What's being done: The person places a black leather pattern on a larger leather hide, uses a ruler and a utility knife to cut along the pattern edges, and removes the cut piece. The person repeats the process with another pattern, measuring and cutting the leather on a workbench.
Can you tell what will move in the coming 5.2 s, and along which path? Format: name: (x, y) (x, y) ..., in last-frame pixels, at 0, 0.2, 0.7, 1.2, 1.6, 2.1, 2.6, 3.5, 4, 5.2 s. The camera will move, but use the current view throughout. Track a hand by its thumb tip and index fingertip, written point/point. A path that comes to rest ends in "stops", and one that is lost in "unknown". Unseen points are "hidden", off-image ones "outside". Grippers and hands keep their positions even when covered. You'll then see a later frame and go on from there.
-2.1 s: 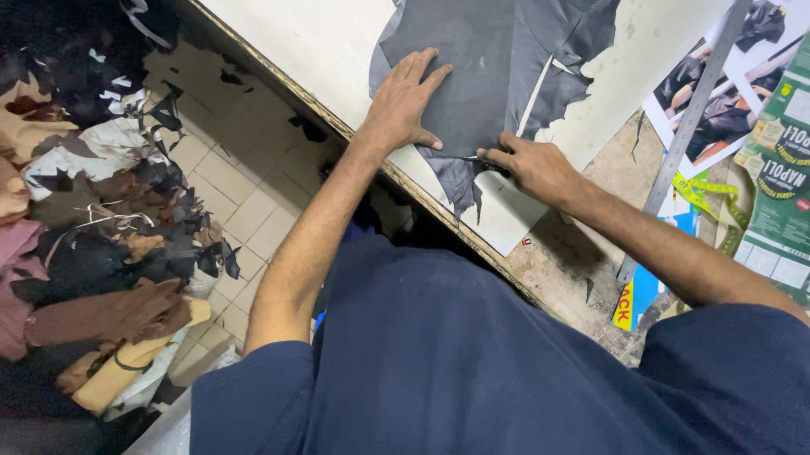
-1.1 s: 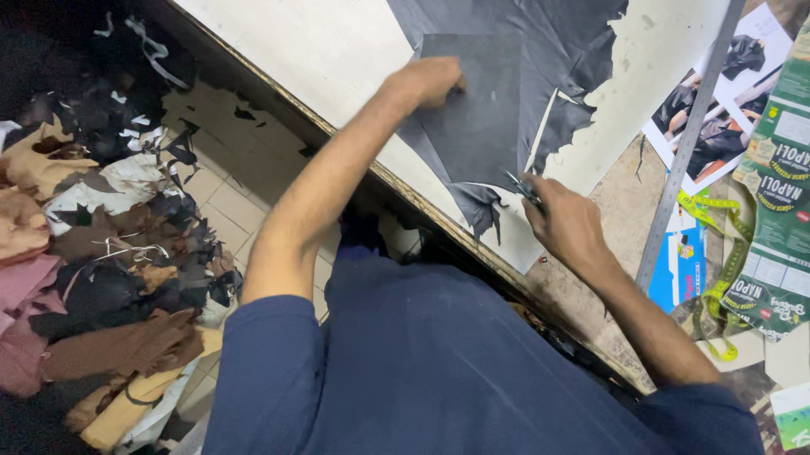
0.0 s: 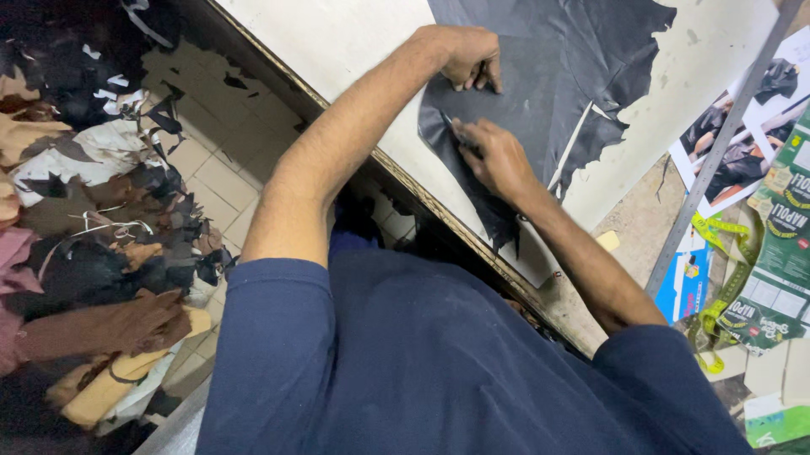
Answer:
long steel ruler: (719, 149) (719, 149) (719, 149) (741, 107) (709, 140) (611, 185) (517, 155) stops
teal utility knife: (466, 139) (494, 214) (468, 237) (586, 248) (656, 255) (573, 285) (513, 266) (508, 266) (507, 264) (510, 270)
thin black leather scrap: (487, 209) (482, 210) (458, 211) hidden hidden hidden hidden hidden hidden hidden
left hand: (452, 86)/(497, 90) (452, 85)/(497, 88) (460, 69)/(492, 75) (496, 109)/(504, 76) (507, 128)/(522, 65) (500, 125)/(522, 55) (497, 106)/(510, 37) (493, 109)/(523, 46) (491, 109)/(523, 49) (491, 112)/(523, 56)
right hand: (463, 149)/(456, 126) (499, 227)/(486, 201) (472, 249)/(463, 221) (650, 235)/(682, 231) (632, 259)/(656, 261) (546, 281)/(548, 285) (494, 268)/(497, 265) (491, 267)/(494, 268) (489, 267)/(493, 265) (494, 271)/(499, 273)

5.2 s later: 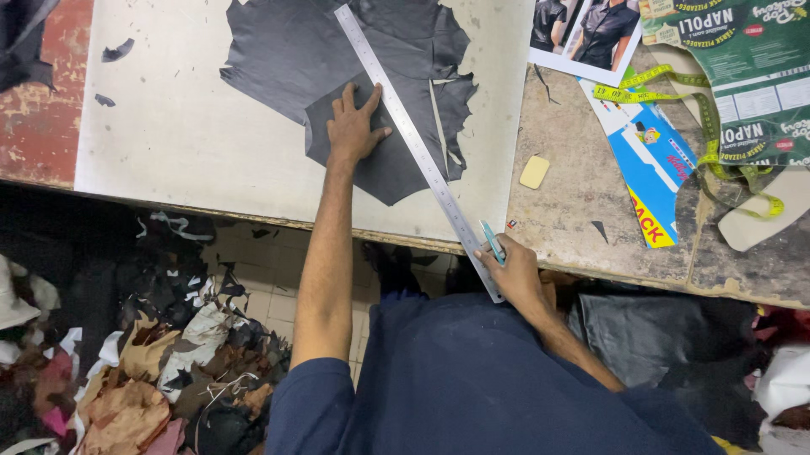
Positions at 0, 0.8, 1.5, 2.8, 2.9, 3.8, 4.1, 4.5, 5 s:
long steel ruler: (420, 154) (417, 153) (406, 143) (350, 114) (331, 105) (280, 73) stops
teal utility knife: (492, 243) (411, 80) (387, 56) (452, 228) (415, 209) (336, 112) (339, 117) (346, 134) (352, 137)
left hand: (391, 135)/(380, 83) (414, 144)/(383, 84) (422, 151)/(388, 88) (351, 110)/(345, 73) (321, 99)/(320, 69) (313, 92)/(337, 88) (312, 95)/(339, 93) (316, 98)/(340, 94) (322, 110)/(351, 116)
right hand: (477, 253)/(487, 251) (405, 84)/(404, 63) (385, 62)/(382, 47) (448, 236)/(451, 216) (409, 217)/(411, 193) (330, 117)/(328, 99) (333, 122)/(331, 106) (342, 138)/(340, 121) (347, 142)/(346, 127)

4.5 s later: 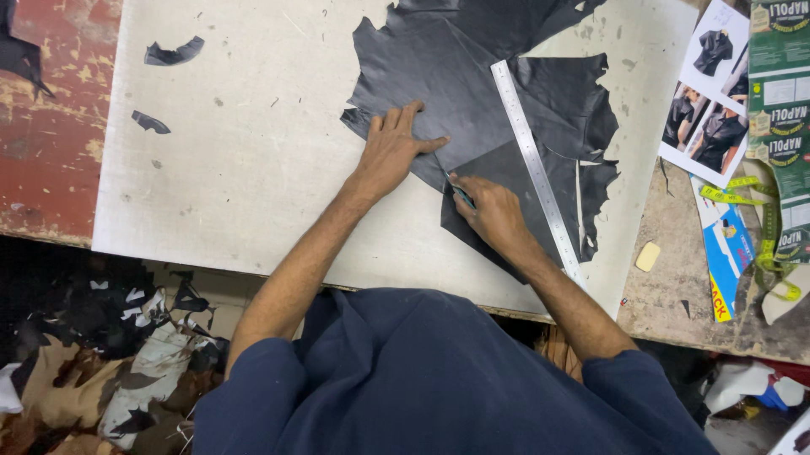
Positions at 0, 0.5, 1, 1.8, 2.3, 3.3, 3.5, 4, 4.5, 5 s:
long steel ruler: (542, 183) (542, 183) (542, 183) (542, 183) (559, 206) (598, 128) (576, 71) (552, 77) (541, 86) (548, 84)
teal utility knife: (461, 193) (462, 195) (459, 220) (426, 276) (587, 317) (703, 188) (646, 110) (566, 100) (570, 104) (575, 102)
left hand: (418, 142)/(444, 141) (426, 157)/(461, 171) (422, 152)/(457, 172) (429, 158)/(453, 173) (421, 144)/(451, 118) (439, 86)/(443, 91) (386, 129)/(389, 128) (387, 165)/(385, 156) (406, 176)/(411, 162) (406, 174)/(410, 161)
right hand: (455, 198)/(453, 177) (456, 200)/(454, 182) (453, 226)/(456, 205) (421, 263)/(431, 244) (564, 322)/(599, 309) (692, 201)/(707, 179) (626, 121)/(637, 83) (578, 102)/(552, 84) (574, 108)/(554, 89) (562, 100)/(555, 86)

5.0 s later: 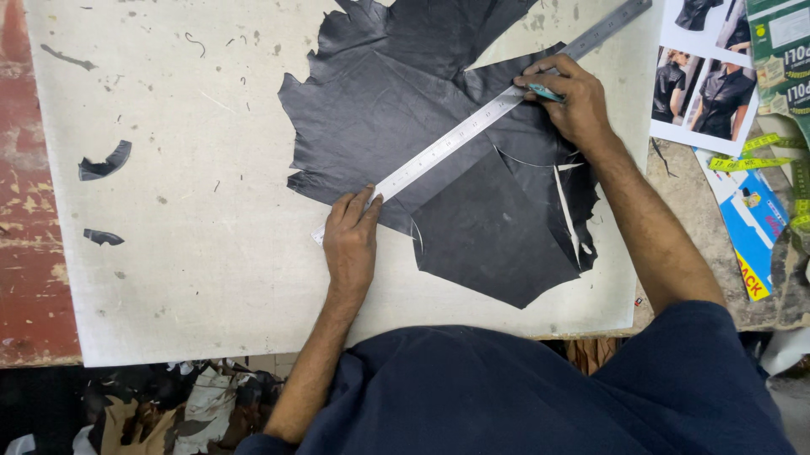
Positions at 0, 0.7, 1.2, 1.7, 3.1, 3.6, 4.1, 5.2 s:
long steel ruler: (483, 118) (480, 119) (480, 118) (479, 118) (484, 112) (484, 113) (496, 102) (457, 78)
teal utility knife: (544, 92) (544, 90) (544, 86) (543, 83) (476, 147) (474, 151) (529, 105) (512, 179)
left hand: (376, 212)/(377, 197) (374, 211)/(378, 195) (376, 209)/(381, 193) (376, 207)/(381, 193) (387, 170)/(419, 146) (399, 168)/(418, 147) (389, 164)/(423, 149) (452, 174)/(440, 160)
right hand: (529, 92)/(517, 80) (526, 91)/(519, 75) (524, 90)/(520, 73) (523, 86)/(520, 70) (429, 179)/(413, 176) (424, 186)/(413, 181) (486, 140)/(461, 135) (495, 189)/(515, 172)

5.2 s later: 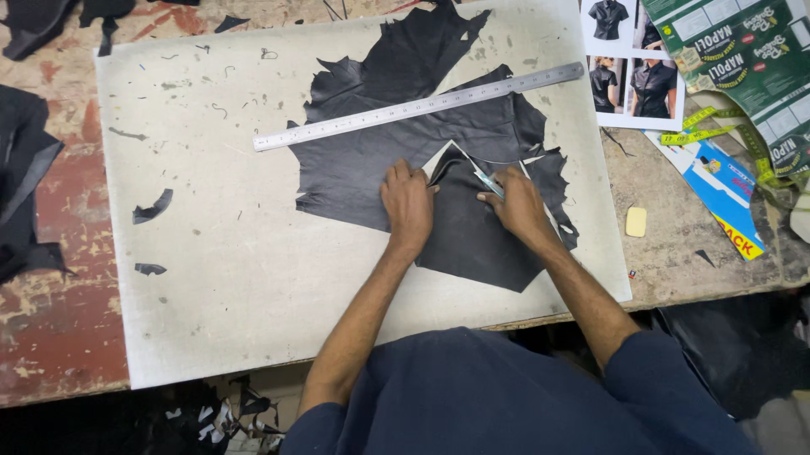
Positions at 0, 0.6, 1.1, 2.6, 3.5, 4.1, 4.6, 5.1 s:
large black leather hide: (418, 126) (418, 126) (418, 126) (418, 126) (394, 121) (398, 118) (425, 115) (435, 167)
matte black pattern piece: (473, 225) (551, 221) (663, 134) (675, 133) stops
cut black leather panel: (449, 158) (542, 152) (522, 157) (567, 14) stops
long steel ruler: (420, 107) (420, 107) (420, 107) (427, 119) outside (707, 60) stops
teal utility knife: (489, 182) (624, 197) (726, 104) (685, 157) stops
left hand: (436, 187)/(424, 177) (522, 178)/(512, 164) (478, 128)/(466, 104) (365, 151)/(359, 131) (290, 201)/(264, 210) (295, 169)/(289, 171) (323, 200)/(302, 185) (391, 287)/(391, 278)
right hand: (478, 196)/(493, 179) (584, 190)/(597, 182) (693, 111)/(713, 97) (563, 102)/(558, 67) (664, 18)/(659, 21) (474, 216)/(460, 186) (377, 180)/(374, 166) (460, 260)/(471, 220)

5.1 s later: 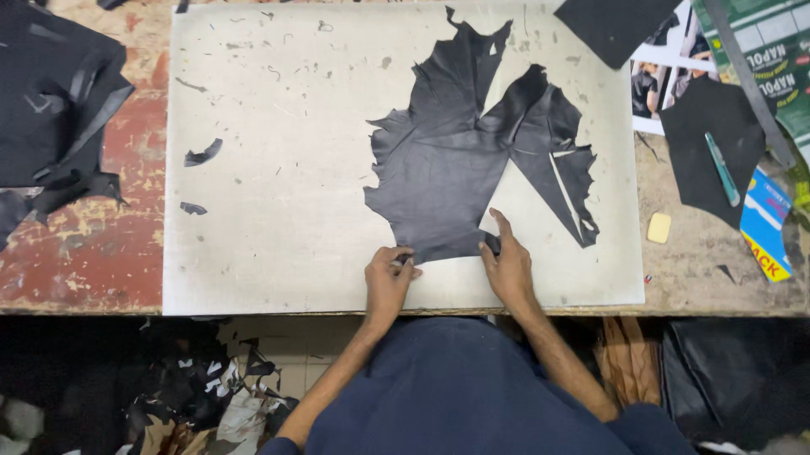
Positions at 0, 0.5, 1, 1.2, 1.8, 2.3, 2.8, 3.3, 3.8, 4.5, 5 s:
large black leather hide: (468, 152) (477, 152) (478, 154) (471, 153) (481, 141) (476, 149) (472, 143) (478, 147) stops
cut black leather panel: (616, 23) (616, 23) (616, 23) (616, 23) (616, 23) (616, 23) (616, 23) (616, 23) (616, 23) (616, 23) outside
left hand: (411, 262)/(411, 253) (410, 209)/(412, 197) (432, 120)/(421, 89) (420, 128)/(402, 113) (425, 116)/(420, 114) (415, 124)/(408, 131) (405, 127)/(397, 134) (405, 115)/(402, 91) (442, 140)/(433, 99) (469, 179)/(449, 137) (543, 284)/(521, 239)
right hand: (480, 244)/(496, 207) (412, 266)/(426, 223) (502, 144)/(530, 115) (469, 164)/(494, 129) (422, 166)/(443, 126) (449, 150)/(476, 119) (451, 153)/(482, 121) (365, 224)/(387, 179) (425, 227)/(450, 189) (593, 177)/(638, 132) (603, 11)/outside

